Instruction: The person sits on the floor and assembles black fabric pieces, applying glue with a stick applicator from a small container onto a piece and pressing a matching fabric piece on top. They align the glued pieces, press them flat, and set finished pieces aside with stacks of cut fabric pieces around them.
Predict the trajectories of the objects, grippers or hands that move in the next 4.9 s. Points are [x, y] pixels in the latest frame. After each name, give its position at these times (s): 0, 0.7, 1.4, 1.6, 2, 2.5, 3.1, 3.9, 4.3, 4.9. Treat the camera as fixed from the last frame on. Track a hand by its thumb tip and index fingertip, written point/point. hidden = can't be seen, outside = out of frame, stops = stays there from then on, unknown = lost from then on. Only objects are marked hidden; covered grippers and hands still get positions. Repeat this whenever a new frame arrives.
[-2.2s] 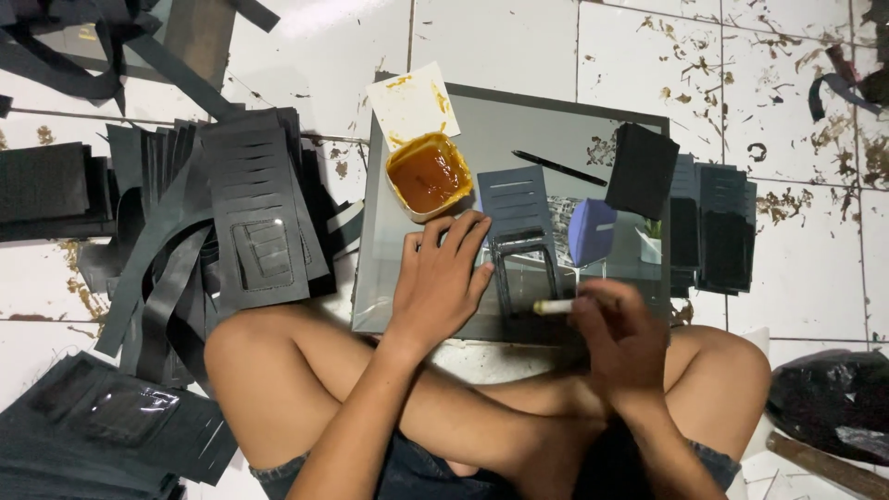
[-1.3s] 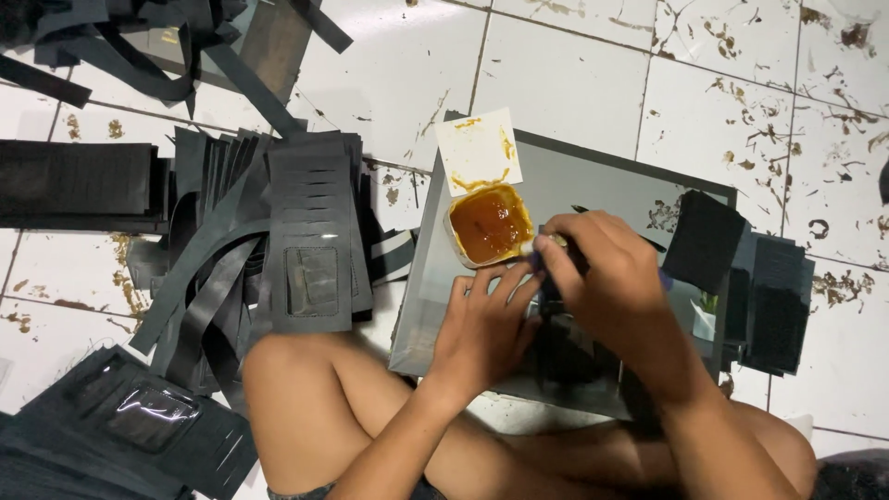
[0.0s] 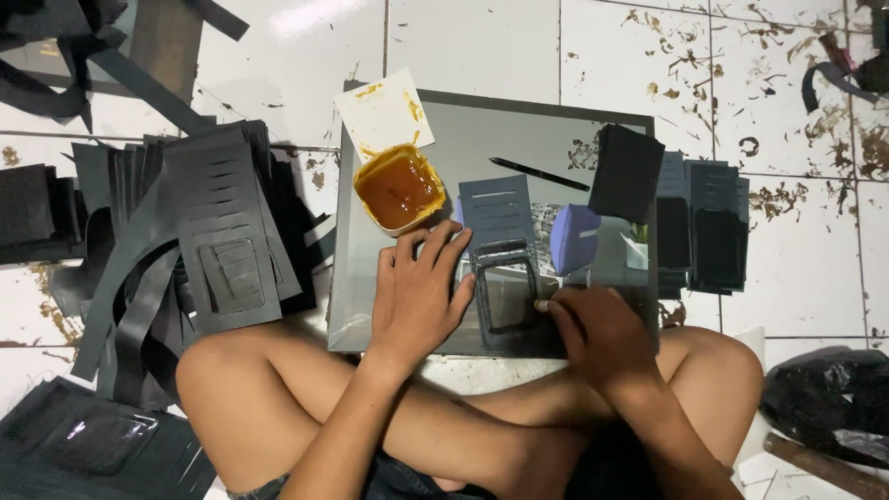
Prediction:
white glue applicator stick: [547, 306] [531, 341] [545, 341] [524, 329] [534, 329] [532, 327] [604, 326] [565, 183] [554, 186] [554, 186]
left hand: [471, 275]/[470, 231] [472, 273]/[465, 227] [470, 274]/[463, 228] [471, 278]/[469, 234] [471, 276]/[468, 233] [470, 275]/[468, 232] [474, 273]/[479, 234] [469, 269]/[481, 251] [473, 267]/[481, 248] [482, 269]/[491, 245]
right hand: [551, 305]/[551, 297] [534, 348]/[530, 339] [559, 352]/[562, 342] [529, 330]/[531, 326] [540, 333]/[543, 326] [537, 331]/[540, 323] [611, 342]/[622, 324] [554, 203]/[567, 195] [618, 200]/[636, 191] [640, 206]/[649, 208]

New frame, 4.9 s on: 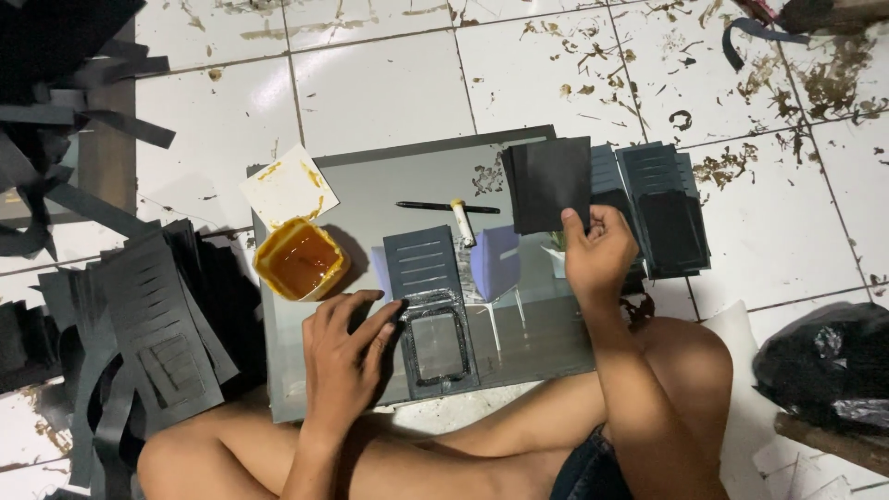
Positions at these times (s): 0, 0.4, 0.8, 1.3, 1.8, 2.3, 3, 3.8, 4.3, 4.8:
black fabric rectangle: [553, 185] [602, 227] [541, 346] [585, 364] [576, 362] [572, 360] [564, 363] [447, 413] [463, 445] [457, 453]
black fabric rectangle: hidden hidden hidden [599, 347] [592, 345] [584, 342] [571, 340] [561, 316] [544, 308] [544, 308]
left hand: [393, 327]/[398, 301] [401, 357]/[406, 339] [551, 393]/[549, 382] [585, 393]/[578, 391] [580, 392]/[577, 389] [573, 388]/[569, 385] [566, 388]/[564, 387] [413, 444]/[425, 438] [452, 477]/[449, 471] [410, 472]/[409, 448]
right hand: [570, 217]/[580, 217] [598, 258]/[609, 246] [576, 384]/[585, 381] [577, 383]/[574, 372] [576, 379]/[571, 379] [573, 377]/[569, 378] [569, 377]/[560, 376] [604, 335]/[611, 321] [557, 407]/[541, 372] [483, 444]/[477, 454]

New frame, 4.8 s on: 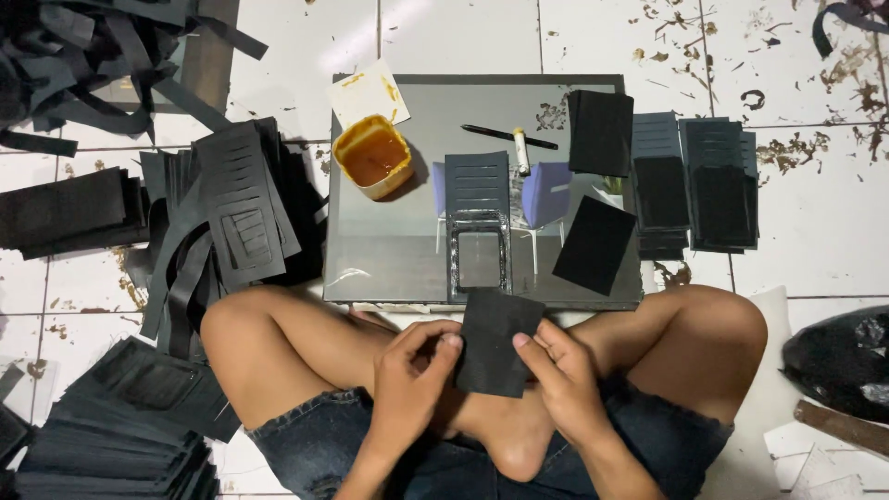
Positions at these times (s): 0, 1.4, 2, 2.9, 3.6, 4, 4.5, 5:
black fabric rectangle: [497, 343] [469, 256] [470, 259] [471, 259] [475, 260] [475, 261] [476, 259] [474, 254]
left hand: [456, 346]/[457, 329] [440, 256]/[435, 262] [444, 257]/[434, 263] [445, 254]/[436, 266] [449, 254]/[435, 266] [451, 258]/[438, 266] [450, 258]/[431, 256] [448, 254]/[454, 230]
right hand: [521, 344]/[514, 352] [501, 251]/[503, 250] [501, 249]/[506, 254] [504, 249]/[507, 251] [507, 251]/[510, 257] [507, 252]/[512, 258] [505, 252]/[517, 254] [497, 242]/[496, 223]

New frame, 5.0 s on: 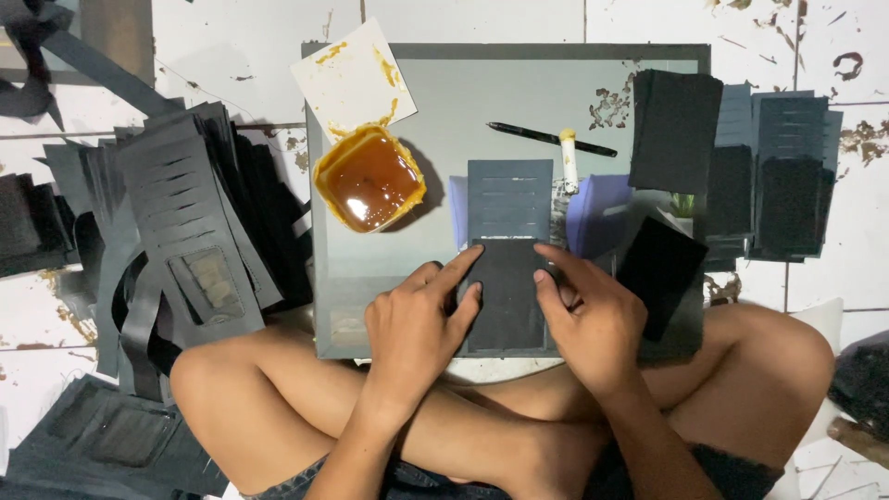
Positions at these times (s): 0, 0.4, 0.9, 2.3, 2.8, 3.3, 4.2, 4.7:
left hand: [474, 291]/[480, 257] [470, 287]/[476, 249] [438, 279]/[474, 252] [434, 286]/[472, 261] [443, 283]/[472, 255] [435, 284]/[473, 256] [466, 300]/[480, 273] [496, 284]/[515, 268]
right hand: [535, 276]/[535, 253] [529, 281]/[519, 247] [518, 307]/[510, 267] [498, 409]/[462, 344] [512, 410]/[482, 353] [494, 364]/[461, 312] [533, 348]/[523, 313] [541, 338]/[537, 322]

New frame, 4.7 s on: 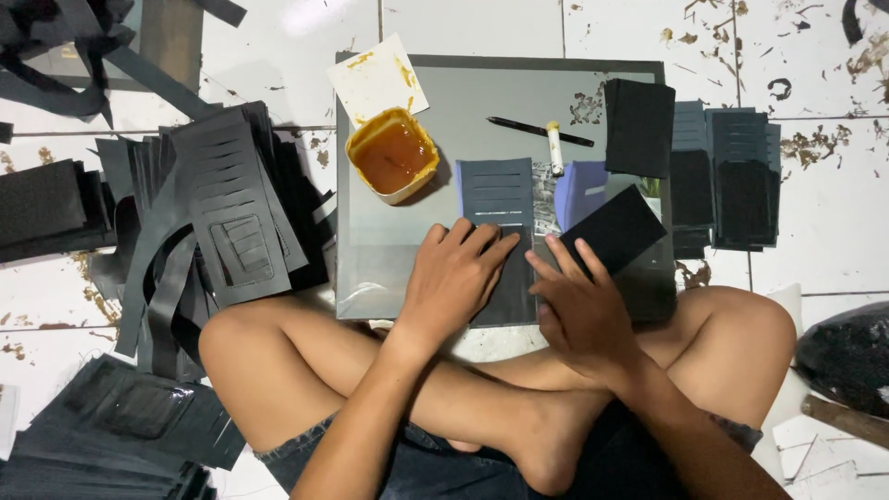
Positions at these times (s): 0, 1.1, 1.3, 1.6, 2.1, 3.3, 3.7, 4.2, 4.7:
left hand: [500, 251]/[516, 237] [460, 254]/[497, 224] [457, 256]/[490, 217] [454, 257]/[472, 192] [452, 254]/[469, 185] [460, 258]/[486, 215] [459, 256]/[482, 216] [453, 253]/[476, 207] [451, 252]/[466, 202]
right hand: [541, 304]/[536, 293] [539, 351]/[516, 299] [544, 374]/[523, 314] [501, 334]/[487, 266] [496, 382]/[478, 303] [526, 293]/[528, 247] [542, 275]/[538, 238] [544, 266]/[534, 231] [502, 340]/[484, 309]

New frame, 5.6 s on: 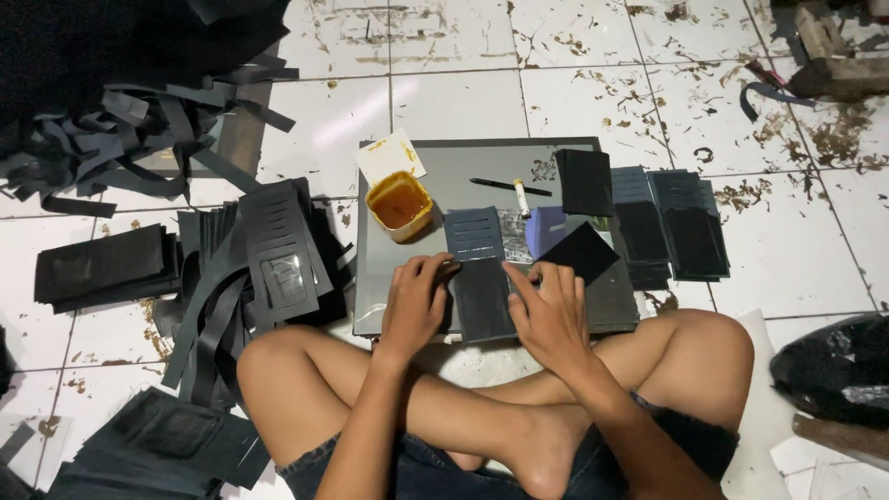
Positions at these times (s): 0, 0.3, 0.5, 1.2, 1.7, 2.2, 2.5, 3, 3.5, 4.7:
slotted dark wallet panel with window: [481, 271] [481, 271] [481, 271] [477, 265] [489, 301] [522, 354] [549, 365] [614, 370] [751, 219] [705, 218]
black fabric rectangle: [485, 299] [485, 299] [485, 299] [481, 293] [495, 329] [525, 374] [553, 394] [615, 405] [748, 244] [709, 237]
left hand: [437, 287]/[451, 258] [433, 287]/[449, 258] [432, 284]/[447, 257] [435, 337]/[436, 331] [449, 340]/[469, 354] [501, 371]/[509, 351] [526, 382]/[535, 367] [543, 361]/[557, 355] [455, 289]/[455, 273] [554, 376]/[548, 369]
right hand: [512, 295]/[506, 269] [515, 283]/[506, 262] [533, 280]/[533, 262] [531, 346]/[522, 339] [529, 364]/[520, 376] [560, 384]/[546, 361] [582, 400]/[577, 375] [658, 413]/[650, 402] [779, 248]/[771, 236] [543, 411]/[523, 399]

